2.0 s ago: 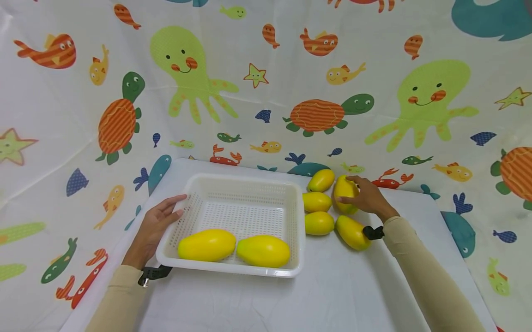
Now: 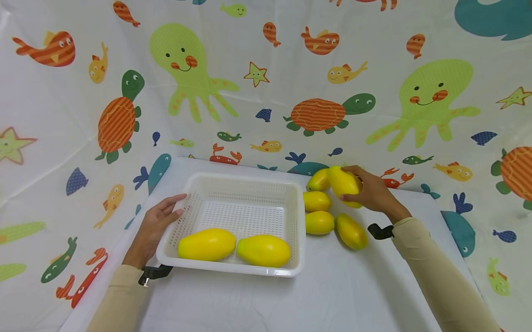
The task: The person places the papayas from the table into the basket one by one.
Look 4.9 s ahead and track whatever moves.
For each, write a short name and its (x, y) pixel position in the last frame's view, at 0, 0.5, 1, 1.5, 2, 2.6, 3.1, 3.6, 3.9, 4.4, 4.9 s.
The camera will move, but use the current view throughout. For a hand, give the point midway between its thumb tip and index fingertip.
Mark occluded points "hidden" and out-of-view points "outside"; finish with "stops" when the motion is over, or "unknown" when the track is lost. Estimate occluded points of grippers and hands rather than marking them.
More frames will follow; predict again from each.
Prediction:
large yellow papaya: (345, 186) (330, 184) (311, 186) (292, 191) (280, 201) (273, 206) (269, 215) (268, 218) (267, 218) stops
right hand: (337, 183) (322, 182) (302, 185) (284, 192) (271, 201) (264, 207) (261, 217) stops

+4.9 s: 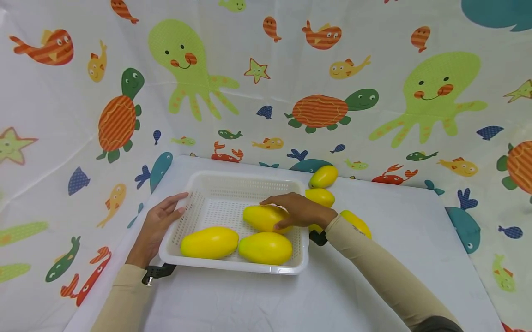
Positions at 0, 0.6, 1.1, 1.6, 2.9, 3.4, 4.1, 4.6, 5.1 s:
small yellow papaya: (356, 225) (356, 225) (356, 225) (356, 225) (353, 228) (355, 221) (341, 202) (323, 194) (297, 190)
right hand: (262, 218) (280, 202) (315, 192) (341, 201) (344, 224) (347, 217) (333, 199) (314, 193) (287, 189)

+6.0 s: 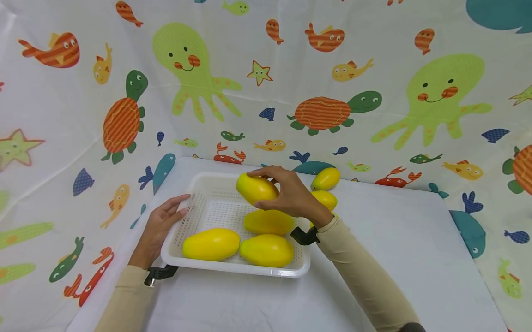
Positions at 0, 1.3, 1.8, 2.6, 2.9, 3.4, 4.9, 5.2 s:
small yellow papaya: (258, 190) (218, 210) (214, 215) (212, 219) stops
right hand: (246, 190) (209, 211) (205, 216) (204, 222) (204, 222) (206, 208) (279, 162) (293, 162)

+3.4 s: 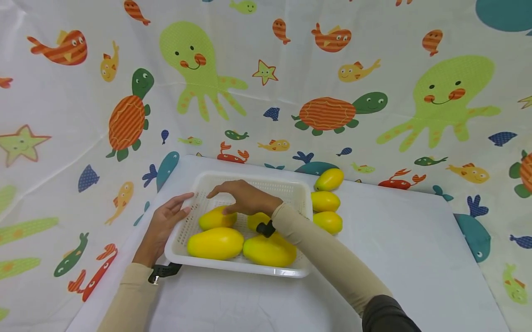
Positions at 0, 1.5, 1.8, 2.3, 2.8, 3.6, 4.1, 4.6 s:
small yellow papaya: (329, 180) (329, 180) (329, 180) (329, 180) (326, 180) (327, 179) (324, 170) (309, 167)
right hand: (210, 207) (283, 162) (297, 162) (314, 169) (321, 178) (324, 179) (321, 169) (307, 167)

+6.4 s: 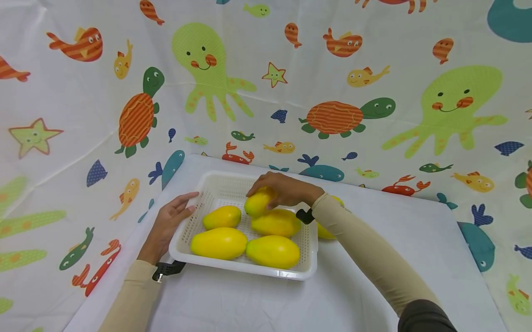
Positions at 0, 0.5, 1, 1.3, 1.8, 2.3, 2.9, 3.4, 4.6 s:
small yellow papaya: (260, 202) (251, 208) (249, 215) stops
right hand: (251, 204) (242, 210) (240, 218) (239, 219) (240, 218) (254, 198) (290, 179) (312, 179) (320, 197)

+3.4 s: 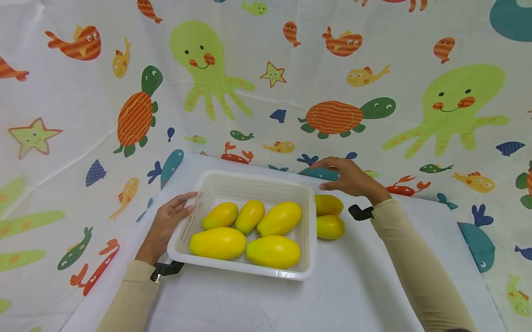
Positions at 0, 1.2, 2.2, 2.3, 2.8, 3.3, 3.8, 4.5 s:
small yellow papaya: (328, 205) (328, 205) (330, 197) (331, 195) (333, 189) (331, 188) (321, 190) (299, 201)
right hand: (311, 179) (319, 196) (324, 195) (325, 193) (328, 186) (326, 184) (316, 188) (293, 203)

